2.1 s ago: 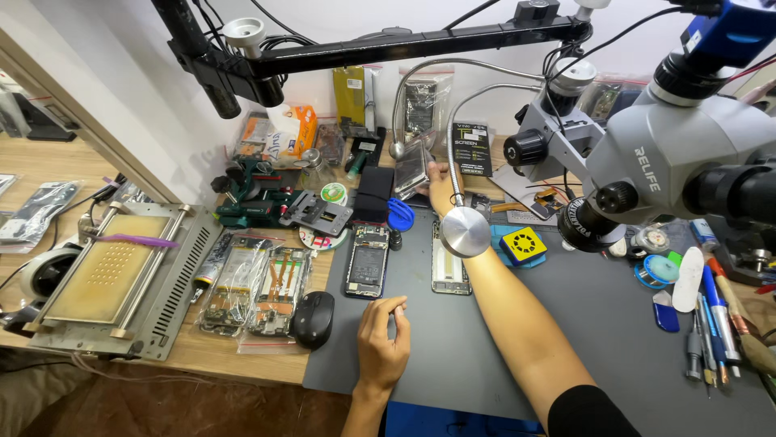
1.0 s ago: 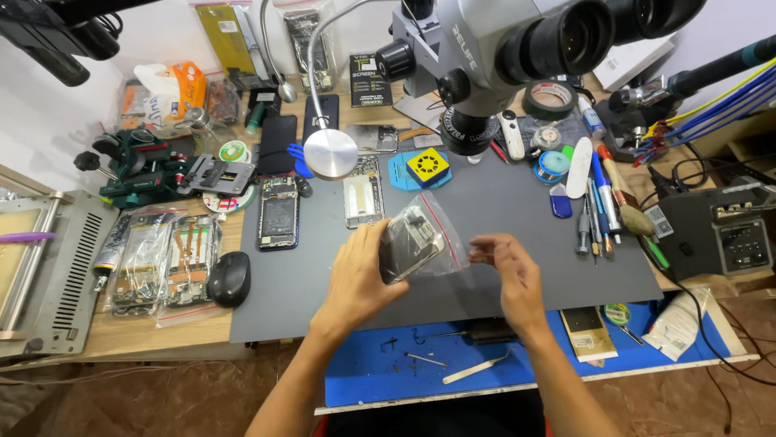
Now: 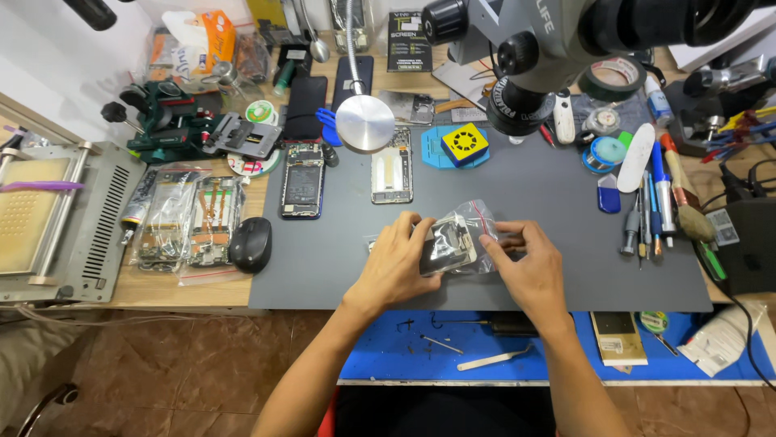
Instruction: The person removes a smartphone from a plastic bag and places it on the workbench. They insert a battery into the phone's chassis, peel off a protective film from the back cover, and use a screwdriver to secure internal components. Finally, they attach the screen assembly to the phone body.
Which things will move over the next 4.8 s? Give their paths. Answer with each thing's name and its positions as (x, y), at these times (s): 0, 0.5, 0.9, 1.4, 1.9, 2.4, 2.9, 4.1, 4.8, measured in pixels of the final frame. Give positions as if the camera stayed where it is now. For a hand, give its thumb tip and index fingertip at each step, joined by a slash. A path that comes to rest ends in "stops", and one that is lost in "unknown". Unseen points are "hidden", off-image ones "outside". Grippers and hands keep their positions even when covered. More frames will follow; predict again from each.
white-framed phone screen assembly: (444, 246) (447, 246) (445, 245) (445, 246) (449, 246) (464, 243) (463, 241) (543, 198) (537, 200)
rose gold phone chassis: (444, 250) (447, 250) (445, 248) (448, 249) (449, 249) (455, 254) (456, 252) (427, 242) (442, 251)
black phone battery: hidden hidden hidden hidden hidden hidden hidden (416, 249) (431, 256)
left hand: (435, 278)/(432, 220) (436, 280)/(435, 222) (437, 278)/(432, 223) (439, 277)/(438, 221) (440, 275)/(435, 204) (440, 276)/(430, 202) (446, 277)/(438, 213) (430, 268)/(407, 210) (444, 277)/(427, 216)
right hand: (484, 239)/(499, 231) (500, 234)/(486, 235) (479, 244)/(478, 240) (479, 243)/(477, 242) (485, 239)/(473, 240) (512, 229)/(502, 231) (507, 224)/(498, 227) (600, 205)/(592, 208) (531, 231)/(520, 223)

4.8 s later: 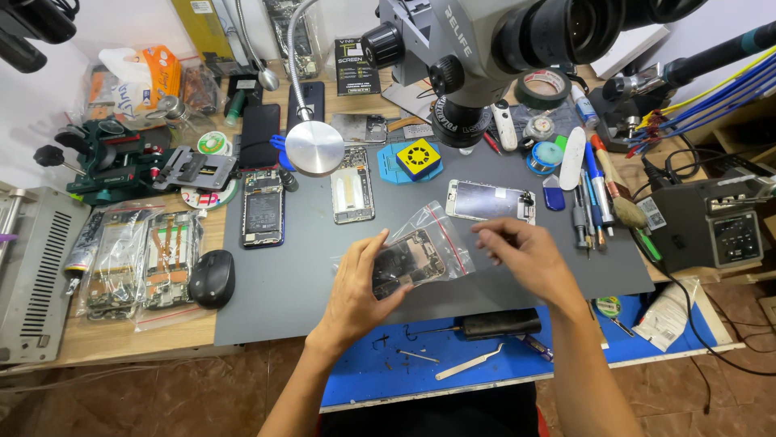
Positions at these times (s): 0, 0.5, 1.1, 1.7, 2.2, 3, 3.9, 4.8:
clear zip bag with red seal: (415, 255) (411, 262) (394, 260) (394, 258) (392, 253) (293, 256) stops
rose gold phone chassis: (404, 262) (401, 270) (386, 266) (382, 265) (390, 250) (443, 266) (382, 252) (382, 268)
black phone battery: (394, 268) (395, 274) (376, 271) (369, 262) (378, 243) (427, 267) (391, 260) (477, 257)
left hand: (409, 288)/(386, 230) (409, 291)/(393, 240) (374, 301)/(345, 240) (362, 304)/(335, 243) (341, 278)/(340, 256) (303, 284)/(279, 260) (383, 268)/(370, 253) (397, 285)/(368, 257)
right hand: (484, 234)/(474, 227) (435, 258)/(430, 267) (434, 241)/(425, 250) (433, 244)/(421, 251) (446, 241)/(437, 244) (484, 236)/(473, 254) (402, 295)/(419, 262) (490, 251)/(501, 231)

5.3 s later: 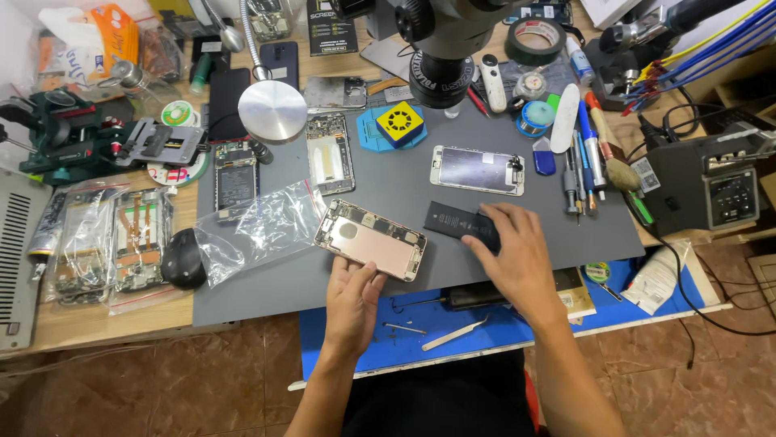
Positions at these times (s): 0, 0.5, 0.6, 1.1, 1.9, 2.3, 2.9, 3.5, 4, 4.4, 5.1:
rose gold phone chassis: (371, 240) (391, 247) (395, 246) (395, 232) stops
black phone battery: (462, 226) (486, 209) (484, 207) (435, 216) (377, 244) (379, 258) (376, 245) (397, 266) (389, 290) (390, 314) (395, 276)
left hand: (372, 265)/(353, 235) (388, 276)/(389, 252) (384, 266)/(405, 263) (402, 277)/(416, 261) (373, 242)/(374, 235) (371, 247)/(372, 259) (375, 244)/(376, 249) (396, 268)/(396, 272) (389, 295)/(394, 296) (383, 320)/(386, 313) (364, 274)/(373, 269)
right hand: (466, 238)/(483, 210) (497, 220)/(503, 202) (495, 219)/(495, 209) (445, 226)/(448, 226) (392, 245)/(397, 241) (388, 249)/(392, 250) (393, 234)/(400, 240) (390, 254)/(405, 263) (381, 284)/(403, 293) (402, 302)/(414, 306) (420, 282)/(431, 234)

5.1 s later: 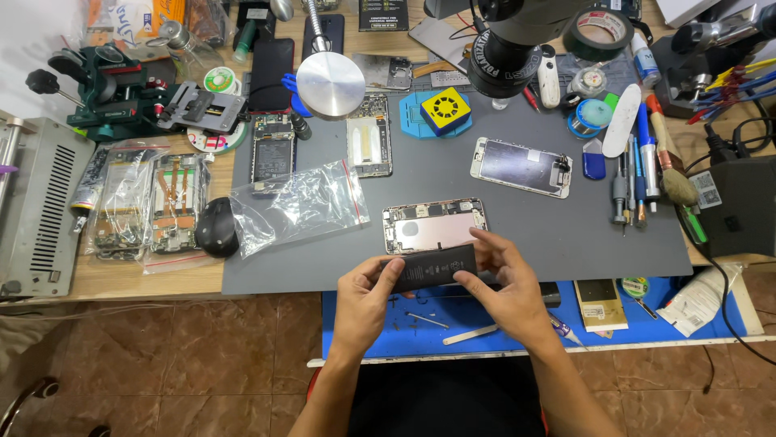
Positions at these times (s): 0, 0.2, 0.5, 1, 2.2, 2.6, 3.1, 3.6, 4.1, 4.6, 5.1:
clear zip bag with red seal: (298, 205) (298, 205) (298, 205) (280, 172) stops
rose gold phone chassis: (435, 227) (435, 227) (435, 227) (435, 227) (434, 225) (434, 224) (434, 225) (404, 213) (405, 214) (410, 220) (413, 222)
black phone battery: (432, 267) (433, 269) (452, 245) (452, 227) (436, 230) (434, 230) (433, 231) (403, 219) (404, 222) (409, 227) (412, 230)
left hand: (400, 261)/(409, 257) (404, 263)/(406, 260) (371, 236)/(378, 242) (356, 209)/(352, 190) (406, 256)/(385, 196) (406, 256)/(398, 218) (406, 254)/(399, 221) (390, 215)/(394, 204) (397, 221)/(396, 204) (407, 225)/(414, 217) (409, 228)/(420, 219)
right hand: (456, 276)/(473, 228) (458, 286)/(460, 238) (477, 264)/(484, 222) (476, 241)/(478, 207) (462, 245)/(465, 209) (459, 245)/(461, 208) (459, 253)/(466, 196) (430, 244)/(457, 185) (430, 217)/(435, 209) (443, 212)/(444, 194) (436, 213)/(437, 199)

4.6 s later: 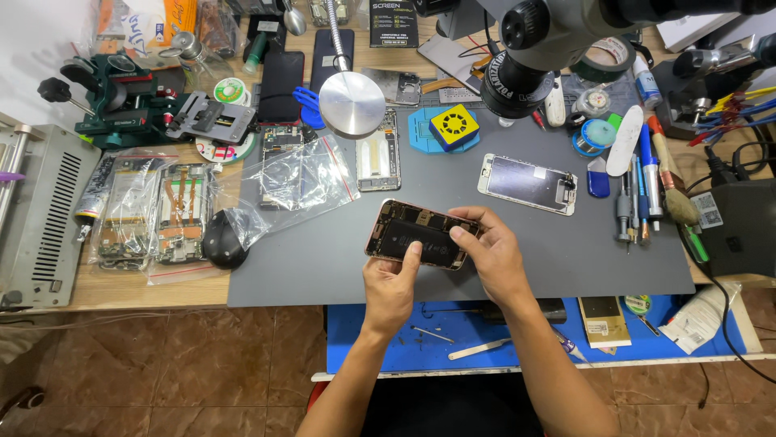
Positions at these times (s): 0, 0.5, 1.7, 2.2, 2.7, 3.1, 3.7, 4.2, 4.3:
rose gold phone chassis: (421, 235) (424, 238) (415, 237) (412, 235) (437, 223) (410, 226) (415, 234) stops
black phone battery: (420, 243) (422, 246) (412, 244) (409, 242) (432, 228) hidden hidden hidden hidden
left hand: (418, 241)/(425, 233) (420, 244)/(431, 236) (415, 238)/(411, 217) (407, 235)/(398, 215) (416, 247)/(397, 222) (405, 247)/(406, 226) (422, 259)/(412, 224) stops
right hand: (453, 229)/(453, 211) (446, 229)/(446, 215) (453, 238)/(445, 219) (452, 245)/(449, 219) (460, 241)/(469, 215) (430, 272)/(415, 260) (422, 246)/(417, 239) stops

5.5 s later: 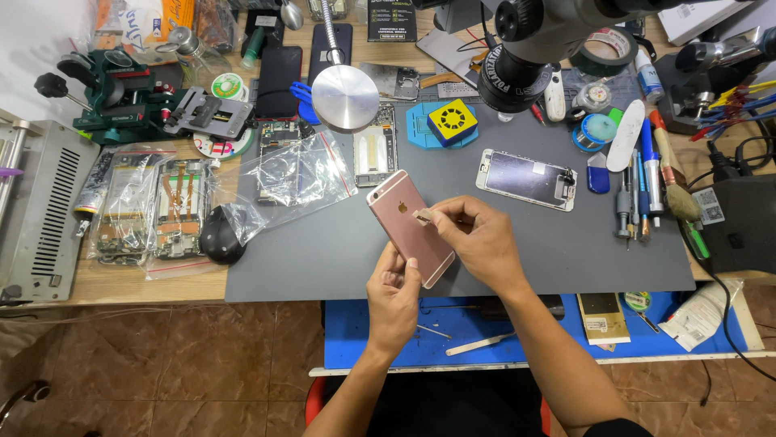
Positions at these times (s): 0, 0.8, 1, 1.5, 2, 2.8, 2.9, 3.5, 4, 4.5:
rose gold phone chassis: (411, 228) (418, 223) (415, 219) (429, 211) (415, 228) (415, 236) stops
black phone battery: hidden hidden hidden (426, 207) (412, 231) (425, 242) stops
small beige film sticker: (424, 216) (451, 204) (453, 204) (465, 214) (474, 209) (460, 211) (456, 218) (420, 222) (419, 219) (429, 210)
left hand: (413, 262)/(405, 229) (416, 242)/(412, 215) (414, 245)/(409, 215) (423, 232)/(426, 206) (403, 228)/(400, 233) (415, 290)/(417, 264) (416, 291)/(422, 258) (408, 225)/(417, 230) (417, 225)/(425, 225) (427, 217)/(433, 220)
right hand: (432, 216)/(431, 213) (467, 199)/(465, 202) (468, 205)/(462, 205) (479, 211)/(464, 213) (482, 211)/(474, 217) (476, 212)/(465, 219) (472, 214)/(462, 226) (454, 216)/(450, 208) (433, 226)/(426, 223) (434, 216)/(432, 217)

